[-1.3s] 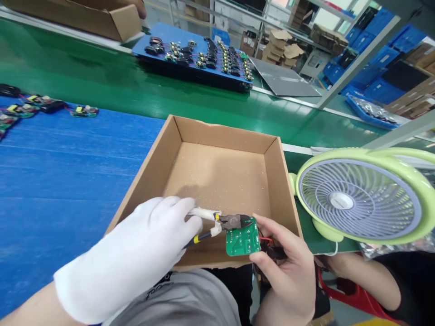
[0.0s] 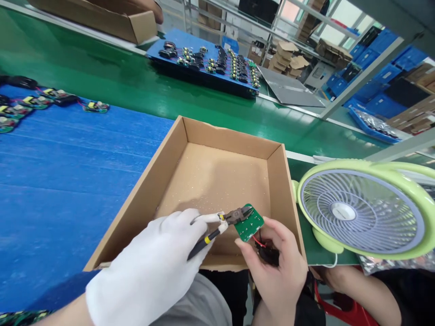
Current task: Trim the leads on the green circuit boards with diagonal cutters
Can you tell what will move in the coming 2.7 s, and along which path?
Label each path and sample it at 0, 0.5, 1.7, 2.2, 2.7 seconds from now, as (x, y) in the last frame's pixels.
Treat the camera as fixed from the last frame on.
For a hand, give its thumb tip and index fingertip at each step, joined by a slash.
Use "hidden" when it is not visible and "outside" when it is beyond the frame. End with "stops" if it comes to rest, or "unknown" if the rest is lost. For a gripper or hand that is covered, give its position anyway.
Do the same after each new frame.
diagonal cutters with black and yellow handles: (219, 224) (220, 227) (227, 237) stops
green circuit board with black cable bundle: (249, 223) (250, 223) (254, 232) stops
left hand: (196, 231)/(215, 230) (191, 238)/(209, 230) (190, 248)/(197, 250) unknown
right hand: (243, 232)/(257, 220) (241, 233)/(260, 226) (235, 244)/(247, 246) (243, 247)/(261, 244) (242, 242)/(257, 240)

